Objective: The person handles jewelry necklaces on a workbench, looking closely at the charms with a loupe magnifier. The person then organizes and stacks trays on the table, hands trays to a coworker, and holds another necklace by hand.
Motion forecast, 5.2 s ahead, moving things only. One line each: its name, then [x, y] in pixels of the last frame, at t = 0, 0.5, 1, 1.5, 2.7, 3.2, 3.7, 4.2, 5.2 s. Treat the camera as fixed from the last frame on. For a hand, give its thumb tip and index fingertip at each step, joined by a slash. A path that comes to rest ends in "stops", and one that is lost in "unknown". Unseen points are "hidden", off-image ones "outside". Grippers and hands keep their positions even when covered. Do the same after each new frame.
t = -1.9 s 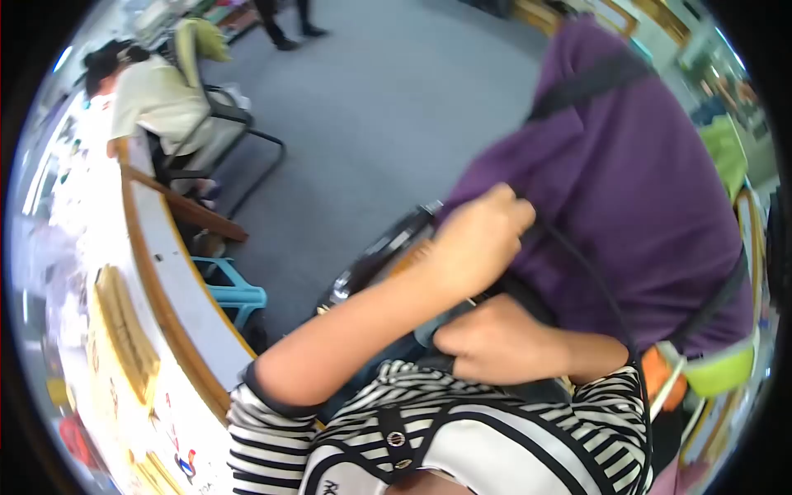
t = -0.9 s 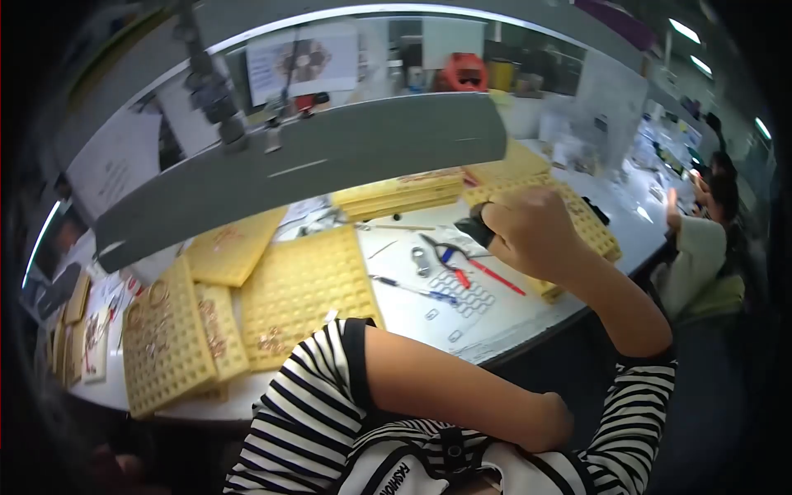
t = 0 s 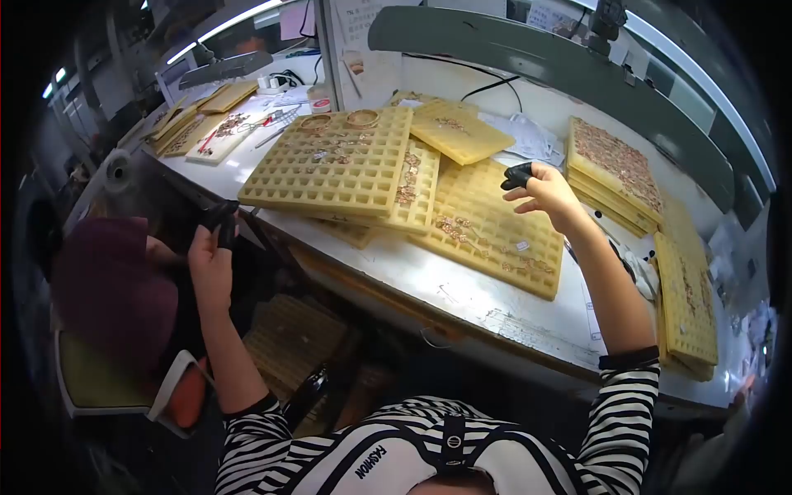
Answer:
yellow grid tray with two bangles and charms: [332, 161] [332, 161] [332, 161] [332, 161] [453, 117] [508, 141] [565, 173] [569, 148] [564, 178]
yellow grid tray with jewelry clusters: [415, 186] [415, 186] [415, 186] [415, 186] [415, 186] [343, 175] [338, 170] [331, 187] [248, 174]
left hand: [227, 233]/[228, 210] [435, 290]/[444, 270] [463, 310]/[474, 280] [239, 183]/[235, 174] [262, 191]/[252, 182] [287, 152]/[303, 157] [286, 167]/[296, 148] [270, 208]/[269, 189] [217, 235]/[208, 231]
right hand: [518, 179]/[510, 179] [578, 238]/[572, 242] [576, 259]/[575, 235] [495, 193]/[490, 178] [516, 132]/[499, 130] unknown

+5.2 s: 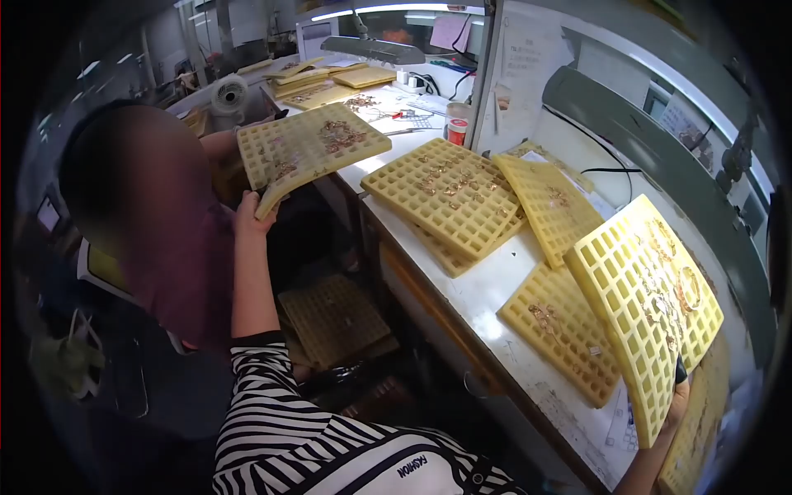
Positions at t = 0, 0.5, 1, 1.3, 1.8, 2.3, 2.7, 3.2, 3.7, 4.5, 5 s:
yellow grid tray with two bangles and charms: [650, 303] [642, 312] [626, 326] [621, 331] [619, 324] [527, 199] [509, 180] [485, 174] [471, 198] [400, 162] [400, 162]
yellow grid tray with jewelry clusters: [309, 148] [310, 160] [345, 162] [380, 164] [497, 181] [497, 181] [497, 181] [497, 181] hidden hidden hidden
yellow grid tray with a small jewelry pile: [552, 204] [552, 204] [552, 204] [552, 204] [552, 204] [552, 204] [597, 234] [598, 212] [575, 202] [499, 156] [499, 156]
left hand: [260, 194]/[254, 186] [258, 190]/[265, 183] [328, 211]/[334, 199] [568, 233]/[582, 248] [596, 279]/[592, 256] [483, 206]/[495, 199] [454, 181]/[473, 177] [425, 175]/[443, 171] [435, 183]/[443, 176] [410, 170]/[403, 149] [582, 335]/[594, 315]
right hand: [677, 358]/[661, 340] [673, 369]/[659, 353] [661, 374]/[661, 354] [664, 376]/[665, 354] [678, 364]/[663, 349] [647, 293]/[641, 283] [621, 252]/[617, 247] [625, 244]/[630, 227] [614, 208]/[612, 199] [663, 369]/[659, 359] [658, 465]/[658, 458]

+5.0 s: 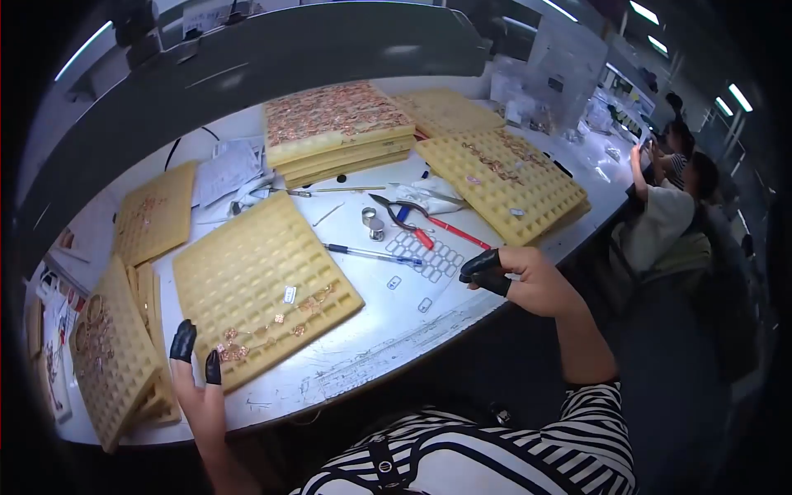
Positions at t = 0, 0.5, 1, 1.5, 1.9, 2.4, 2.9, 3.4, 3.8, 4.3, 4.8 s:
yellow grid tray with one tagged necklace: [260, 287] [260, 287] [231, 321] [195, 373] [291, 451] outside [561, 451] [618, 322] [699, 270] [697, 266] [613, 314]
yellow grid tray with necklaces and several tags: [501, 179] [501, 179] [501, 179] [501, 179] [463, 210] [412, 251] [397, 254] [301, 376] [248, 434] [221, 447] [191, 436]
left hand: [209, 359]/[192, 333] [173, 343]/[166, 326] [173, 397]/[172, 367] [147, 453]/[147, 424] [171, 479]/[190, 457] [218, 347]/[238, 336] [236, 356]/[244, 323] [168, 427]/[171, 381] outside/[146, 436] [155, 492]/[142, 439] [138, 477]/[132, 435]
right hand: [481, 285]/[471, 278] [371, 303]/[370, 282] [369, 356]/[344, 343] [225, 471]/[221, 422] outside outside [584, 473]/[604, 443] [650, 348]/[650, 310] [691, 267]/[667, 243] [688, 250]/[674, 235] [669, 253]/[653, 247]

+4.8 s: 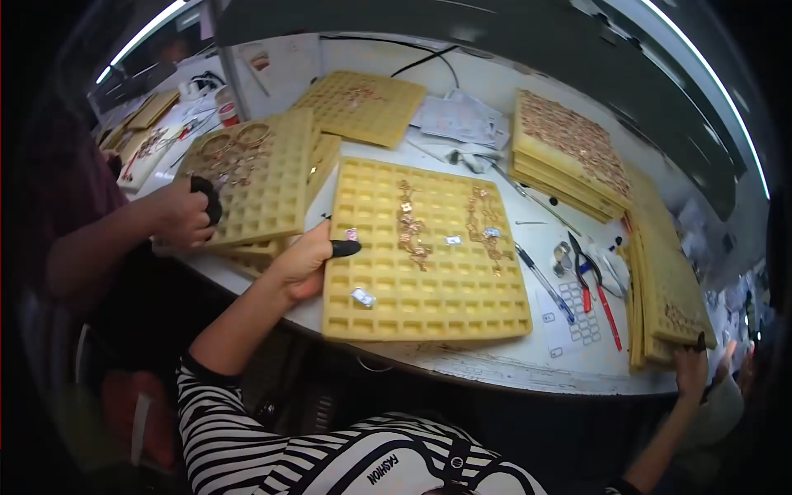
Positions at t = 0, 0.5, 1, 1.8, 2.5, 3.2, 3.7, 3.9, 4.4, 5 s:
yellow grid tray with necklaces and several tags: [424, 251] [430, 271] stops
rose gold necklace with clover charms: [411, 229] [411, 229] [411, 229] [411, 229] [417, 249] [432, 188] [431, 205] [444, 231] [443, 199] [416, 155]
left hand: [362, 246]/[372, 219] [366, 281]/[351, 227] [415, 266]/[427, 250] [416, 228]/[437, 200] [399, 232]/[410, 229] [443, 134]/[455, 134] [441, 167]/[441, 178] [442, 196]/[446, 202] [418, 171]/[421, 183] [381, 134]/[410, 138]
right hand: [699, 342]/[694, 334] [694, 353]/[692, 346] [554, 270]/[552, 270] [542, 262]/[540, 254] [521, 282]/[519, 273] [458, 229]/[455, 213] [488, 232]/[481, 219] [461, 245]/[455, 231] [523, 203]/[510, 205] [516, 228]/[505, 233]

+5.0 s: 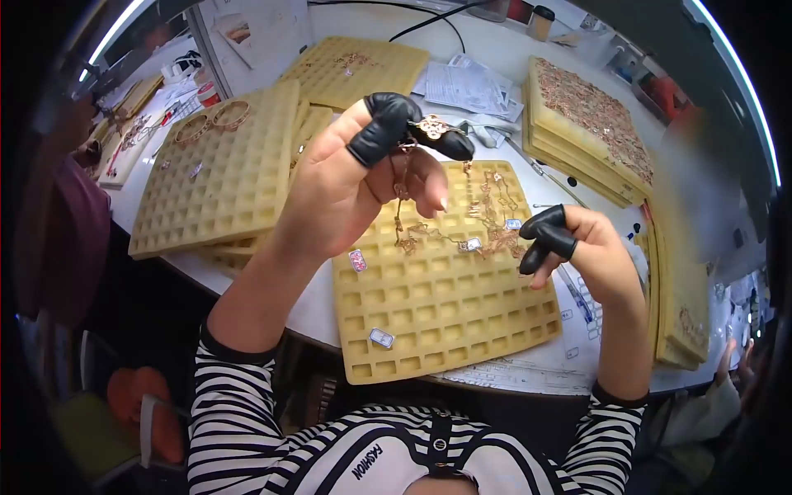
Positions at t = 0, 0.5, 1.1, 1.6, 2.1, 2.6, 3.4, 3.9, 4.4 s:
rose gold necklace with clover charms: [431, 142] [493, 164] [417, 119] [492, 262] [501, 268] [501, 263] stops
left hand: [388, 120]/[426, 124] [472, 132]/[491, 101] [344, 72]/[372, 45] [509, 284]/[521, 241] [475, 269]/[488, 270] [482, 272]/[490, 264] [484, 261]/[491, 258] [477, 266]/[486, 256] [486, 261]/[488, 272]
right hand: [544, 228]/[530, 230] [526, 247]/[508, 233] [581, 271]/[575, 266] [516, 275]/[506, 263] [518, 270]/[506, 253] [522, 262]/[514, 244] [514, 271]/[506, 258] [523, 265]/[520, 250] [521, 262]/[511, 253]

